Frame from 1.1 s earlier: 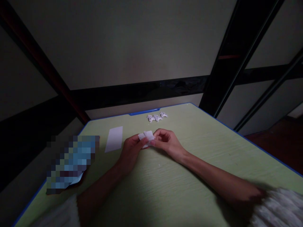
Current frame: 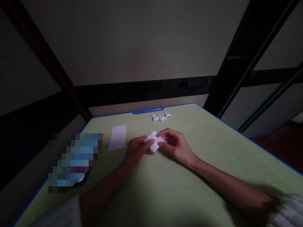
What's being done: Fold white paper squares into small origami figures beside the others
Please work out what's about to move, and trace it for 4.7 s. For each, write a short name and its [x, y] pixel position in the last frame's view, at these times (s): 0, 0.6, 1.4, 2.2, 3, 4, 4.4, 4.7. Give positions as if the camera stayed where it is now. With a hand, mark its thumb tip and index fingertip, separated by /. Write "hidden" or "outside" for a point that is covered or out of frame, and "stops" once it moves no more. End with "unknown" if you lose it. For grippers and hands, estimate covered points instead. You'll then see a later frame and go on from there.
partly folded white origami paper: [154, 141] [153, 146] [154, 147] [153, 146] [153, 148] [151, 139] stops
left hand: [155, 141]/[156, 143] [156, 143]/[156, 149] [157, 145]/[156, 152] [157, 145]/[156, 151] [159, 148]/[158, 152] [155, 142]/[156, 143] stops
right hand: [157, 144]/[157, 137] [158, 145]/[157, 142] [157, 142]/[158, 143] [158, 142]/[159, 143] [155, 146]/[162, 148] [155, 143]/[159, 141] [155, 142]/[157, 143] [158, 142]/[155, 144]

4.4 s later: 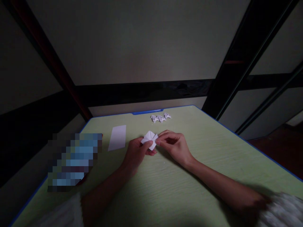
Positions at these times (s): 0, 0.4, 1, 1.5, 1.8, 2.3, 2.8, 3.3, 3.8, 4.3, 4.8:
partly folded white origami paper: [150, 140] [150, 140] [150, 140] [150, 141] [150, 141] [148, 139] [148, 138] [149, 139] [149, 139] [151, 140] [152, 147]
left hand: [154, 141]/[155, 144] [153, 141]/[154, 143] [153, 141]/[155, 143] [155, 141]/[156, 142] [156, 142]/[155, 144] [154, 140]/[154, 140] [153, 139]/[153, 141] [155, 140]/[155, 140] [155, 142]/[156, 140] [156, 143]/[157, 143] [157, 147]/[159, 149]
right hand: [155, 142]/[156, 143] [158, 142]/[155, 144] [157, 143]/[153, 144] [159, 146]/[153, 149] [157, 146]/[155, 148] [156, 143]/[157, 145] [156, 144]/[156, 147] [158, 144]/[157, 147] [157, 143]/[158, 147] [156, 146]/[159, 149] [160, 150]/[161, 152]

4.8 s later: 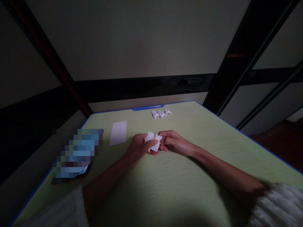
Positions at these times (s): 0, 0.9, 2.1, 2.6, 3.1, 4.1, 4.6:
partly folded white origami paper: [153, 141] [155, 142] [158, 145] [158, 148] [154, 140] [152, 135] [151, 134]
left hand: [158, 141]/[160, 144] [158, 143]/[160, 146] [161, 144]/[164, 147] [164, 147]/[162, 151] [158, 139]/[159, 143] [154, 134]/[156, 136] [155, 136]/[156, 134]
right hand: [161, 144]/[162, 146] [162, 145]/[161, 147] [160, 137]/[165, 144] [157, 139]/[162, 149] [159, 134]/[162, 140] [160, 139]/[155, 139] [159, 141]/[153, 139]

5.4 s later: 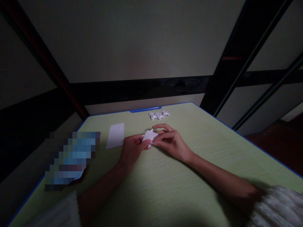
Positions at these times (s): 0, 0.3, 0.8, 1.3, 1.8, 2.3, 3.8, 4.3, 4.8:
partly folded white origami paper: [150, 137] [151, 138] [151, 138] [150, 136] [151, 137] [152, 137] [150, 140] [151, 138] [154, 142]
left hand: [153, 140]/[153, 140] [155, 142]/[155, 139] [154, 144]/[155, 141] [153, 141]/[152, 138] [154, 143]/[154, 139] [156, 145]/[152, 135] [156, 144]/[149, 130] [156, 141]/[149, 131] [157, 146]/[151, 133]
right hand: [153, 144]/[152, 144] [152, 143]/[155, 144] [152, 144]/[155, 143] [151, 141]/[157, 145] [152, 141]/[159, 146] [152, 142]/[158, 145] [151, 141]/[157, 149] [152, 140]/[158, 146] [154, 139]/[157, 140]

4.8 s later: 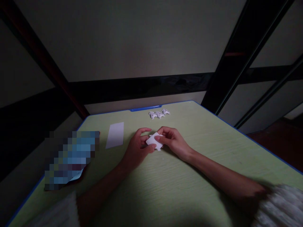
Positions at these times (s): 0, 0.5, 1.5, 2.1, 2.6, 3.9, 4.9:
left hand: [157, 145]/[151, 132] [155, 140]/[150, 138] [151, 141]/[155, 141] [150, 141]/[155, 141] [149, 141]/[154, 142] [156, 145]/[155, 148] [155, 143]/[155, 147]

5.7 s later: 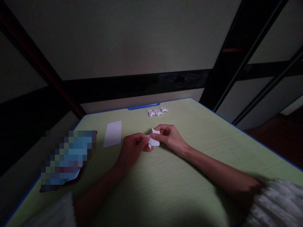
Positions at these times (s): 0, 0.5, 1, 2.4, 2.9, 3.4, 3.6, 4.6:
left hand: [151, 138]/[152, 142] [151, 138]/[152, 142] [150, 137]/[151, 141] [152, 141]/[157, 141] [152, 140]/[153, 147] [149, 137]/[151, 139] [148, 133]/[149, 131] [148, 134]/[151, 136]
right hand: [149, 138]/[153, 136] [154, 132]/[155, 136] [153, 131]/[155, 135] [153, 132]/[156, 137] [153, 135]/[154, 141] [150, 139]/[155, 132] [151, 137]/[153, 134] [152, 136]/[150, 133]

